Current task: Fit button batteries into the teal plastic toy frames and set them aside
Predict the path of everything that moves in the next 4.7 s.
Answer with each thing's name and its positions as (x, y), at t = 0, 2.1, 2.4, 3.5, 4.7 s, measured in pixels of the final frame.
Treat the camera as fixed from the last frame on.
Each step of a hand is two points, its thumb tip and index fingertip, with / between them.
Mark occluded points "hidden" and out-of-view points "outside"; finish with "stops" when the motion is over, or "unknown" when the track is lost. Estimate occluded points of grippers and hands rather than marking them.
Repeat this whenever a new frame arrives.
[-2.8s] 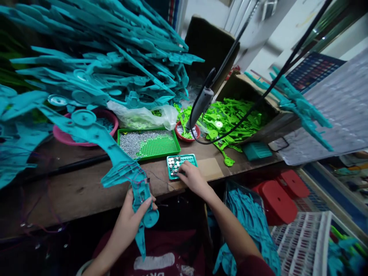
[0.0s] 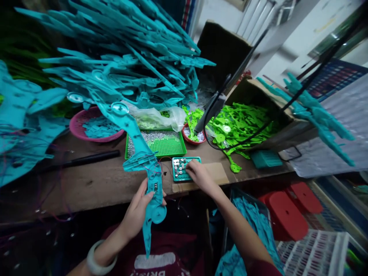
teal plastic toy frame: hidden hidden hidden (248, 254) (221, 199)
left hand: (156, 188)/(159, 181) (188, 220)/(187, 205) (223, 216)/(220, 208) (218, 264)/(220, 263) (232, 202)/(230, 210)
right hand: (187, 170)/(186, 171) (201, 221)/(190, 217) (241, 220)/(223, 211) (257, 257)/(268, 253) (223, 157)/(226, 141)

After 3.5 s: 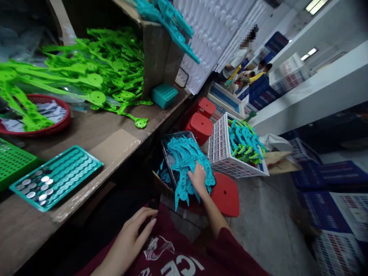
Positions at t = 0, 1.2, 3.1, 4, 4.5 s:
teal plastic toy frame: (187, 175) (62, 211) hidden hidden outside
left hand: (155, 221)/(159, 216) (98, 190)/(117, 191) unknown
right hand: (191, 171)/(196, 163) outside unknown

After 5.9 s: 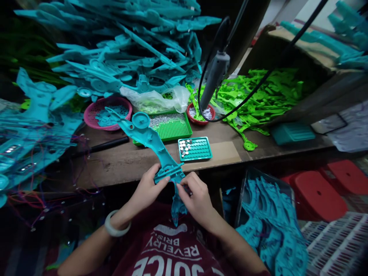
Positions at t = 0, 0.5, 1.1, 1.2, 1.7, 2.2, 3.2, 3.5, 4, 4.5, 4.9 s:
teal plastic toy frame: (168, 166) (170, 167) (168, 166) (168, 167) (169, 165) (171, 162) (161, 167) (171, 167) (141, 158) (151, 145) (148, 145)
left hand: (170, 175)/(169, 171) (170, 177)/(171, 169) (169, 176)/(169, 169) (170, 176)/(169, 168) (171, 173)/(172, 166) (170, 174)/(172, 166) (162, 173)/(159, 165) (185, 195)/(187, 190) (166, 178)/(165, 180) (172, 177)/(171, 171) (168, 176)/(169, 169)
right hand: (180, 184)/(180, 190) (182, 186)/(183, 189) (176, 183)/(176, 184) (176, 183)/(176, 185) (173, 177)/(173, 174) (168, 168)/(169, 169) (302, 163)/(288, 168) (209, 152)/(207, 156) (192, 149)/(191, 148) (192, 143)/(191, 144) (193, 143)/(192, 145)

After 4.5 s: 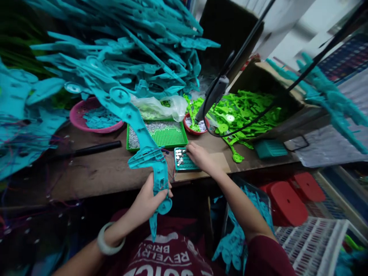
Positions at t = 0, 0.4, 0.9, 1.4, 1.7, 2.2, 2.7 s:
teal plastic toy frame: (148, 153) (146, 154) (149, 156) (145, 157) (145, 156) (147, 152) (152, 161)
left hand: (169, 189)/(167, 183) (165, 188)/(165, 180) (166, 194)/(169, 173) (166, 194)/(166, 181) (166, 191)/(167, 182) (164, 189)/(165, 171) (166, 197)/(170, 180)
right hand: (187, 153)/(186, 154) (189, 153)/(188, 155) (173, 192)/(165, 187) (183, 171)/(178, 166) (182, 154)/(181, 156) (170, 178)/(166, 178) (170, 192)/(165, 191)

